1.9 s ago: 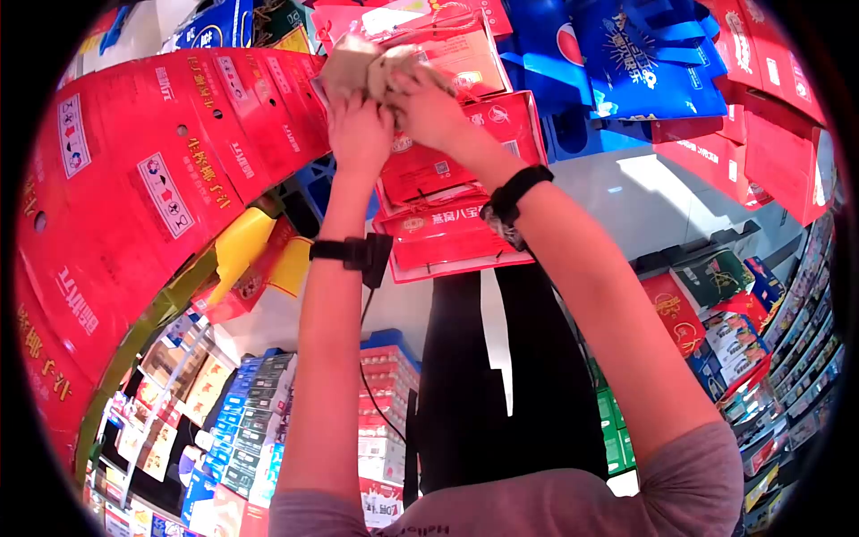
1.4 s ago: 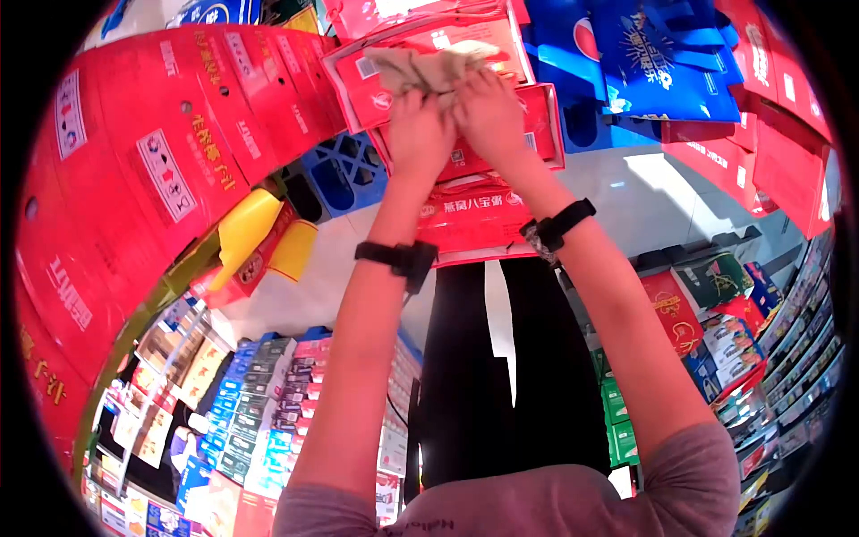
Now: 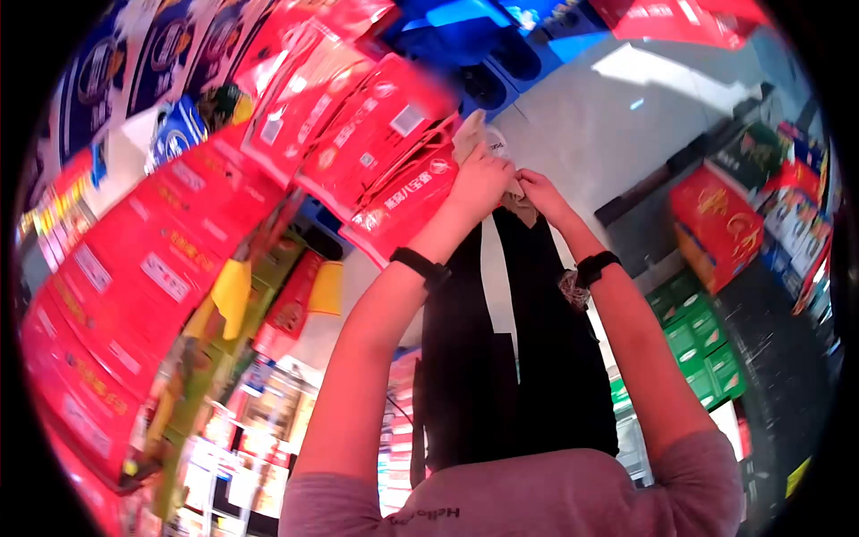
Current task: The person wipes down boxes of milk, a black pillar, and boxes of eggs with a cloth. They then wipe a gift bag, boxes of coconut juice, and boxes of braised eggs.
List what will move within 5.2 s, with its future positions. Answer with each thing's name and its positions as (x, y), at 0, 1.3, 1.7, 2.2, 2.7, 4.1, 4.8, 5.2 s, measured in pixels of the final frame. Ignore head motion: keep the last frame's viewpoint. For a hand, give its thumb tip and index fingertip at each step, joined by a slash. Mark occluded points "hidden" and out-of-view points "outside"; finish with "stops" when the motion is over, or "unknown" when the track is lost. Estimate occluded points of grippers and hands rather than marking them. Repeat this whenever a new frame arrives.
tan cleaning cloth: (499, 175) (582, 229) (686, 297) (725, 360) (696, 399) (720, 478) (721, 464) (719, 457)
left hand: (500, 177)/(509, 168) (559, 214)/(561, 213) (700, 282)/(697, 286) (739, 348)/(737, 359) (708, 404)/(704, 407) (731, 475)/(731, 475) (719, 465)/(721, 460) (714, 467)/(717, 458)
right hand: (519, 179)/(506, 179) (605, 251)/(594, 240) (677, 310)/(670, 305) (721, 366)/(719, 357) (687, 402)/(687, 395) (710, 481)/(713, 479) (718, 464)/(720, 459) (717, 452)/(720, 451)

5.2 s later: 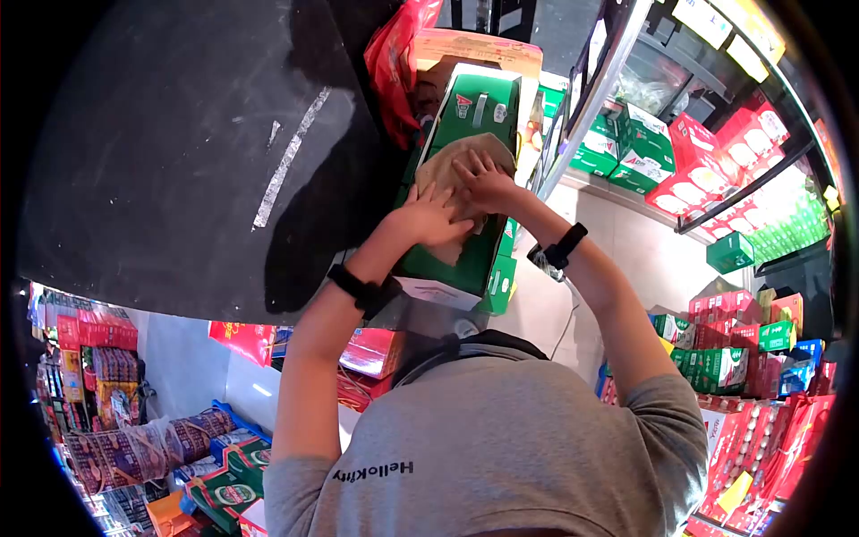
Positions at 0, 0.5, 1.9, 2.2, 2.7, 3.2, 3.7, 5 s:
tan cleaning cloth: (456, 181) (466, 146) (477, 103) (471, 121) (457, 157) (449, 195) (444, 202) (443, 210)
left hand: (470, 225)/(462, 199) (487, 180)/(473, 150) (501, 129)/(476, 102) (496, 152)/(469, 120) (484, 192)/(461, 158) (475, 241)/(457, 208) (469, 255)/(447, 236) (479, 261)/(455, 224)
right hand: (460, 189)/(453, 161) (463, 139)/(462, 117) (467, 100)/(465, 84) (462, 119)/(459, 100) (454, 158)/(449, 134) (450, 202)/(446, 173) (443, 221)/(440, 184) (461, 216)/(443, 191)

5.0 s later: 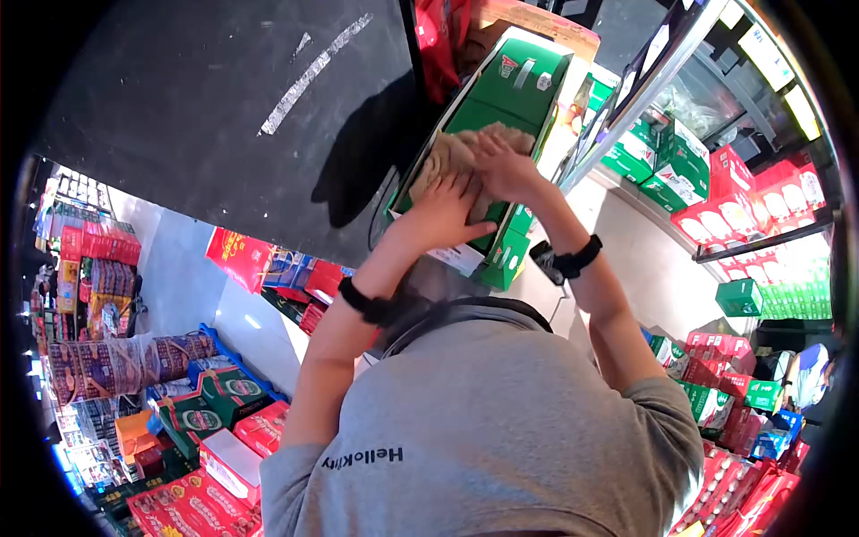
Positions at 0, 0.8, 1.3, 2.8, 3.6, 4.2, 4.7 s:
tan cleaning cloth: (464, 161) (443, 173) (432, 171) (512, 203) (513, 196) (495, 196) (411, 165)
left hand: (490, 219)/(474, 177) (477, 216)/(444, 179) (454, 173)/(427, 174) (534, 247)/(514, 231) (509, 201)/(508, 169) (456, 186)/(444, 163) (304, 177)/(302, 157)
right hand: (482, 173)/(468, 143) (455, 183)/(438, 162) (426, 157)/(426, 154) (531, 196)/(529, 195) (548, 175)/(530, 151) (544, 209)/(533, 161) (541, 134)/(535, 92)

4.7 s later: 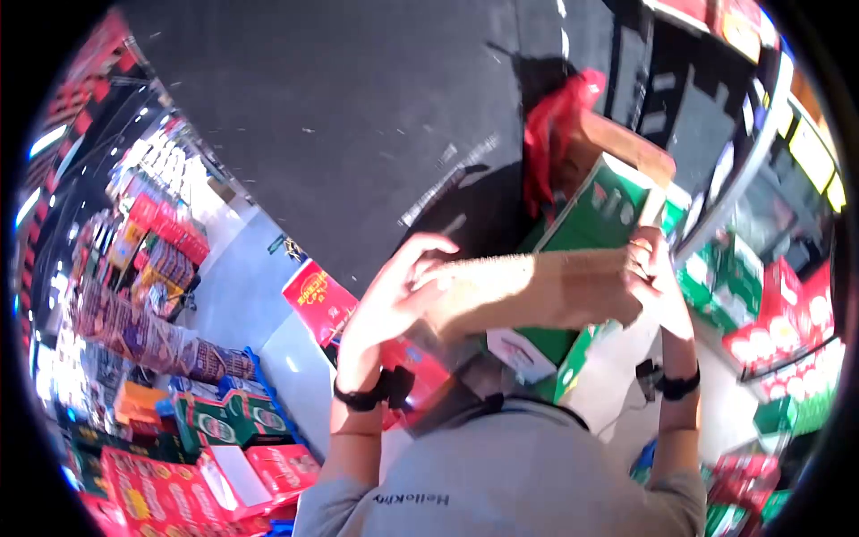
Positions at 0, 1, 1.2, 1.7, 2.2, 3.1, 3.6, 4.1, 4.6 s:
tan cleaning cloth: (530, 289) (282, 150) (285, 146) (227, 49) (274, 106) outside outside (426, 119) (436, 140)
left hand: (448, 277)/(452, 262) (241, 194)/(212, 163) (275, 188)/(226, 157) (202, 67)/(177, 8) (277, 148)/(226, 104) (260, 8)/outside (302, 21)/outside (388, 155)/(389, 98) (423, 168)/(400, 101)
right hand: (624, 275)/(626, 241) (339, 123)/(336, 85) (330, 142)/(337, 110) (257, 68)/(236, 8) (304, 111)/(277, 71) outside outside (441, 133)/(437, 82) (452, 158)/(448, 104)

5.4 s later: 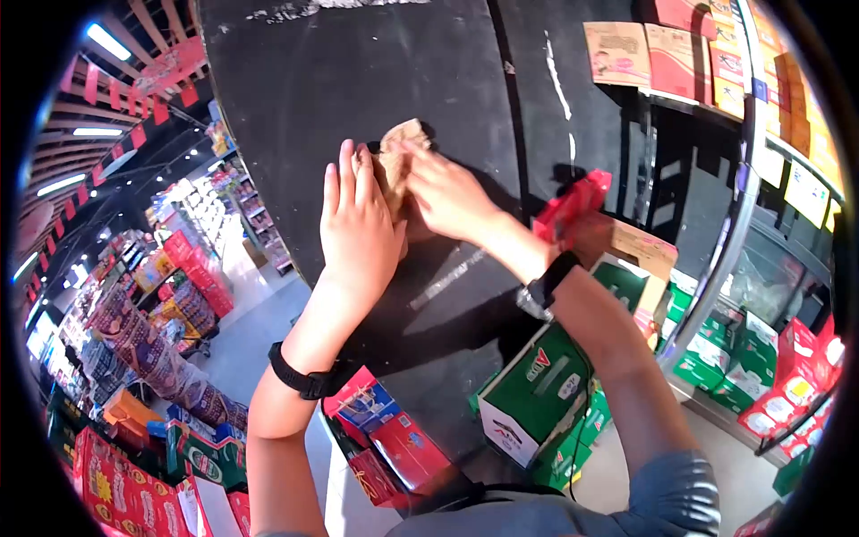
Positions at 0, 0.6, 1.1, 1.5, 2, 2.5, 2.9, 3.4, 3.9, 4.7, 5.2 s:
tan cleaning cloth: (397, 164) (444, 172) (528, 278) (522, 419) outside hidden hidden hidden hidden hidden hidden
left hand: (399, 212)/(378, 154) (430, 211)/(417, 155) (522, 285)/(534, 231) (466, 417)/(482, 392) outside outside unknown
right hand: (414, 182)/(404, 149) (467, 169)/(470, 133) (521, 266)/(527, 221) (556, 434)/(560, 407) outside unknown

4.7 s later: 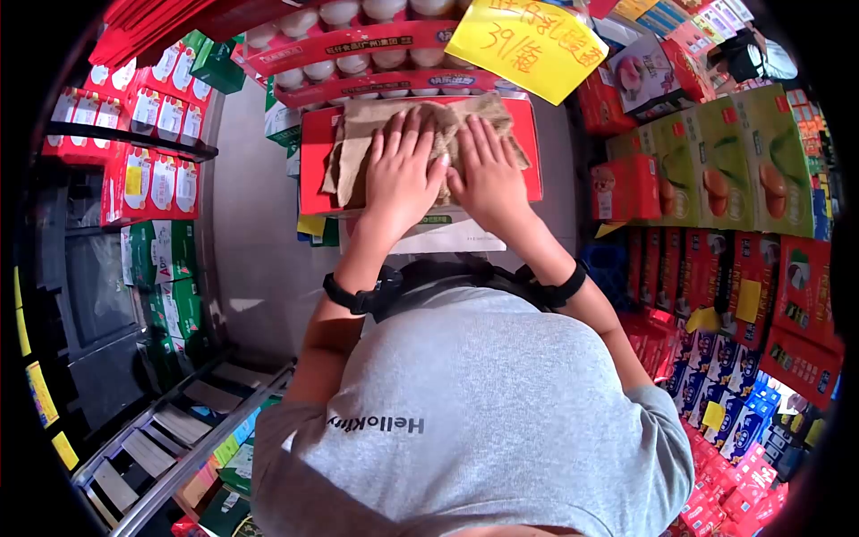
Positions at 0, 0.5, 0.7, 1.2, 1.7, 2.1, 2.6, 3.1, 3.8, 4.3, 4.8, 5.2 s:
tan cleaning cloth: (429, 148) (455, 150) (391, 158) (427, 163) (479, 166) (387, 190) (372, 186) (484, 189) (533, 184) (522, 140) (525, 154) (473, 202)
left hand: (442, 154)/(427, 118) (458, 160)/(446, 123) (393, 173)/(370, 140) (440, 197)/(419, 167) (514, 214)/(510, 169) (374, 210)/(379, 190) (359, 214)/(347, 174) (478, 203)/(480, 178) (553, 190)/(557, 168) (557, 171)/(554, 151) (550, 212)/(549, 191) (480, 251)/(499, 226)
right hand: (450, 165)/(468, 124) (469, 168)/(483, 125) (407, 179)/(411, 133) (449, 205)/(449, 159) (521, 217)/(524, 172) (439, 217)/(410, 193) (416, 202)/(392, 168) (510, 220)/(504, 184) (525, 206)/(526, 167) (503, 167)/(511, 143) (511, 177)/(511, 153) (478, 221)/(508, 199)

